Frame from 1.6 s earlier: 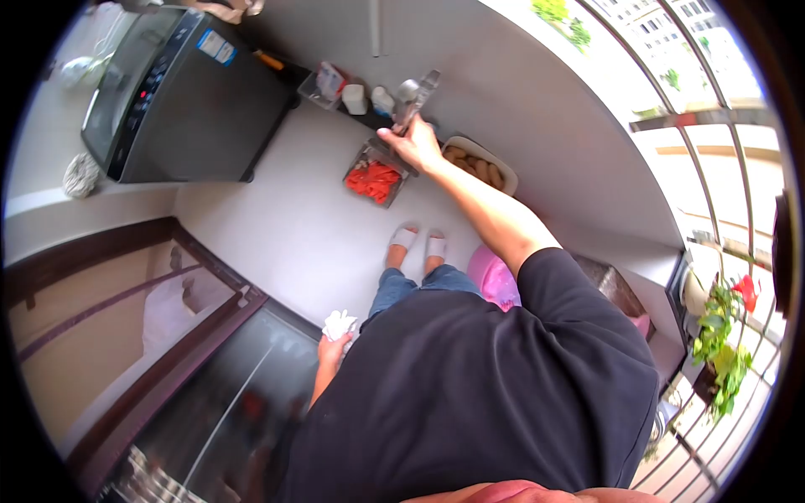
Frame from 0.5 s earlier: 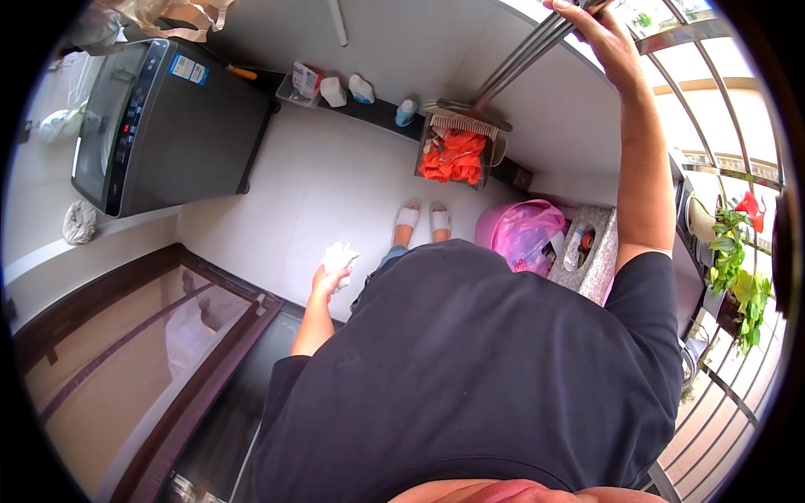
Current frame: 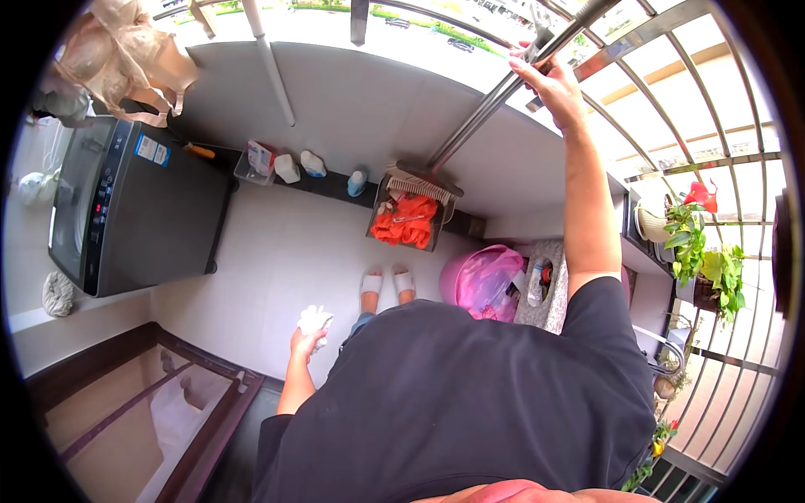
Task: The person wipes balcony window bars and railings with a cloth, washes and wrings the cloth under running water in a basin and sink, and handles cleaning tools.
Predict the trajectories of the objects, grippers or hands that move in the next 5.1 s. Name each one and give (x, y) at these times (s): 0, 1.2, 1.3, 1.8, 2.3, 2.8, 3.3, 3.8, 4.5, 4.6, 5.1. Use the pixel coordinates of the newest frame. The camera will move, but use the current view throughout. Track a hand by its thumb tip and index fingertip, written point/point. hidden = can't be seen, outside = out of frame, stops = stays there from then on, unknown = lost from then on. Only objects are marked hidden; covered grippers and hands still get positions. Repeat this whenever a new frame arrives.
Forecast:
white cloth: (314, 319) (330, 304) (330, 298) (351, 346) (334, 392) (290, 365) (269, 398) (257, 438) (182, 386) (181, 388) (160, 354)
pink plastic basin: hidden (612, 316) (610, 317) (600, 311) (598, 321) (542, 341) (351, 300) (298, 274) (291, 255) (295, 245) (301, 238)
left hand: (325, 331)/(315, 321) (342, 312)/(334, 302) (335, 312)/(328, 302) (362, 363)/(341, 355) (343, 396)/(317, 390) (300, 378)/(282, 370) (279, 408)/(263, 403) (261, 439)/(253, 440) (188, 393)/(186, 387) (189, 396)/(183, 387) (162, 362)/(157, 356)
right hand: (514, 61)/(519, 50) (597, 360)/(579, 355) (611, 366)/(583, 362) (592, 335)/(582, 325) (580, 348)/(577, 342) (537, 404)/(538, 391) (390, 329)/(389, 319) (321, 301)/(323, 296) (300, 281)/(304, 282) (300, 270)/(303, 271) (302, 266)/(303, 268)

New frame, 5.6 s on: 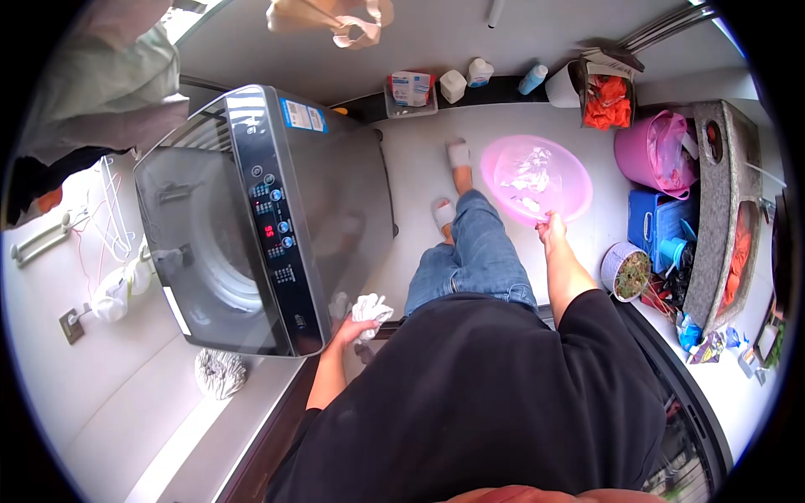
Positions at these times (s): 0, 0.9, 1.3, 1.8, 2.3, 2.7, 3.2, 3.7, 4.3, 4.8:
white cloth: (371, 311) (380, 309) (393, 318) (410, 276) (481, 221) (563, 149) (623, 127) (646, 134) (594, 160) (588, 264)
pink plastic basin: (536, 180) (510, 135) (520, 128) (585, 171) (650, 253) (743, 226) (754, 168) stops
left hand: (378, 323)/(374, 309) (388, 319)/(382, 311) (401, 328)/(391, 322) (417, 290)/(406, 280) (490, 238)/(470, 227) (570, 162)/(553, 150) (629, 143)/(618, 123) (649, 148)/(641, 136) (604, 170)/(577, 161) (603, 275)/(575, 271)
right hand: (547, 210)/(546, 212) (521, 148)/(529, 148) (522, 145)/(549, 160) (578, 218)/(602, 205) (633, 286)/(630, 284) (728, 269)/(725, 266) (756, 183)/(750, 179) (742, 260)/(737, 259) (650, 322)/(647, 320) (696, 254)/(694, 251)

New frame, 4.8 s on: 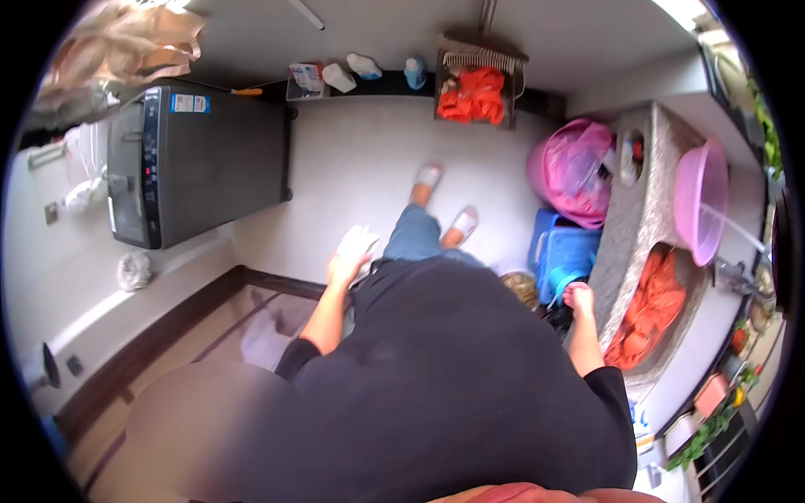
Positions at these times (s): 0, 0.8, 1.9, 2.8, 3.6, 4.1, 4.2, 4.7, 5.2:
white cloth: (358, 243) (328, 275) (272, 287) (262, 140) outside outside outside outside outside
broom with metal handle: (485, 41) (485, 41) (485, 41) (485, 41) (500, 39) (498, 42) (497, 42) (493, 100) (510, 146)
left hand: (369, 258)/(347, 247) (335, 278)/(327, 270) (281, 284)/(268, 287) (256, 154)/(253, 131) outside outside outside outside outside
right hand: (573, 288)/(570, 284) outside outside outside outside outside outside outside (577, 6)/(582, 19)

